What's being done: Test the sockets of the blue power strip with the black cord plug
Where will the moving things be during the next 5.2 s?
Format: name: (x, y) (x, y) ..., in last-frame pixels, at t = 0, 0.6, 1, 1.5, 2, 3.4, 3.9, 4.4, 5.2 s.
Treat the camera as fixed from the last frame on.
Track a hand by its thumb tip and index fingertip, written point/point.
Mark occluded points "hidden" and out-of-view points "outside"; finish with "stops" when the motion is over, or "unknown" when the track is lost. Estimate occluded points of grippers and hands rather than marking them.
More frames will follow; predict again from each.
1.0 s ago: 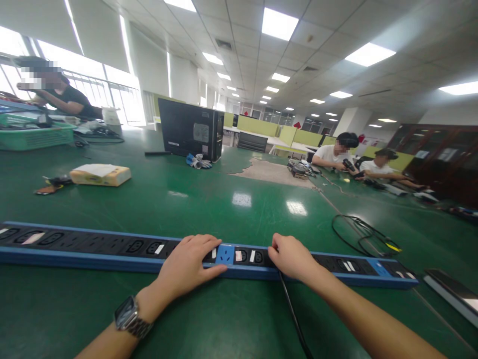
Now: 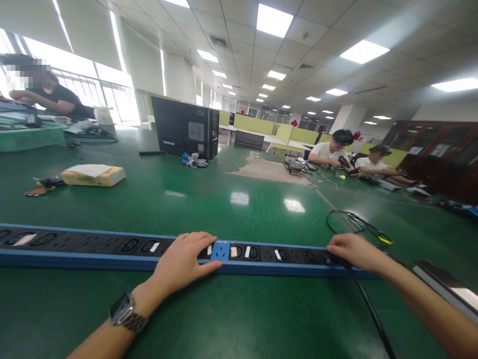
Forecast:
black power cord with plug: (334, 257) (328, 255) (355, 244) (367, 260) (364, 258) (375, 258) (377, 260) (373, 241) (334, 255)
right hand: (327, 247)/(330, 255) (321, 249)/(322, 254) (346, 236)/(347, 241) (362, 250)/(361, 255) (358, 248)/(358, 254) (373, 254)/(367, 255) (371, 254)/(371, 261) (372, 232)/(370, 238) (331, 242)/(332, 249)

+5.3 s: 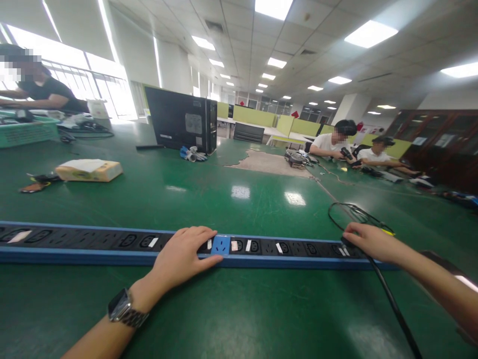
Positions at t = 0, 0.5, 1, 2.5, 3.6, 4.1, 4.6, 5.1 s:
black power cord with plug: (350, 242) (366, 249) (366, 249) (374, 240) (327, 249) (336, 228) (276, 246) (273, 248)
right hand: (343, 234)/(345, 240) (362, 241)/(362, 246) (362, 243)/(365, 248) (371, 233)/(373, 238) (324, 241)/(328, 246) (328, 222)/(333, 228) (271, 232)/(275, 240) (268, 236)/(271, 242)

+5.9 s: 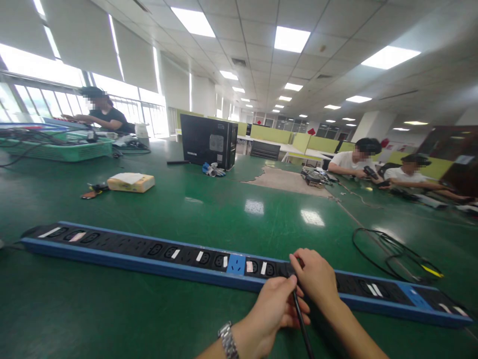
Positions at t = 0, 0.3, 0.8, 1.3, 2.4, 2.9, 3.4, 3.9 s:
black power cord with plug: (293, 271) (289, 269) (226, 226) (232, 260) (215, 234) (181, 253) (183, 254) (184, 255)
left hand: (295, 270)/(300, 292) (300, 272)/(306, 291) (225, 222)/(229, 241) (238, 253)/(235, 280) (215, 238)/(217, 262) (182, 249)/(166, 274) (185, 247)/(170, 275) (188, 250)/(181, 276)

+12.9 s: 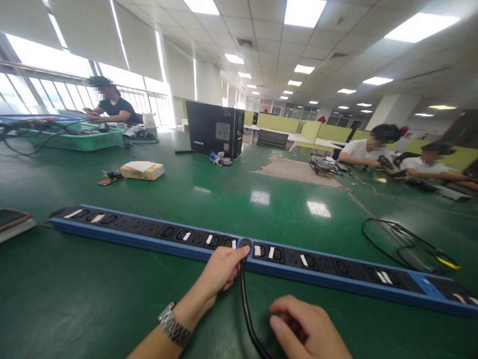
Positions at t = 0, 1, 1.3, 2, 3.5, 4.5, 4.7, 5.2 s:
black power cord with plug: (245, 246) (288, 224) (303, 259) (300, 258) (300, 247) (364, 270) (362, 269) (388, 263)
left hand: (249, 244)/(240, 271) (238, 242)/(243, 239) (241, 245)/(243, 236) stops

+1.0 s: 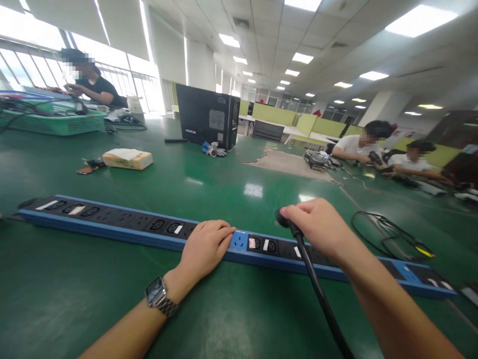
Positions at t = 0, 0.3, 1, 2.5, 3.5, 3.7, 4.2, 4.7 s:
black power cord with plug: (285, 217) (298, 251) (294, 250) (295, 239) (354, 261) (352, 259) (376, 254) (416, 259)
right hand: (282, 213)/(296, 234) (293, 240)/(308, 255) (292, 238)/(305, 249) (294, 234)/(310, 252) (350, 257)/(368, 274) (345, 258)/(364, 274) (370, 248)/(392, 266) (411, 249)/(419, 273)

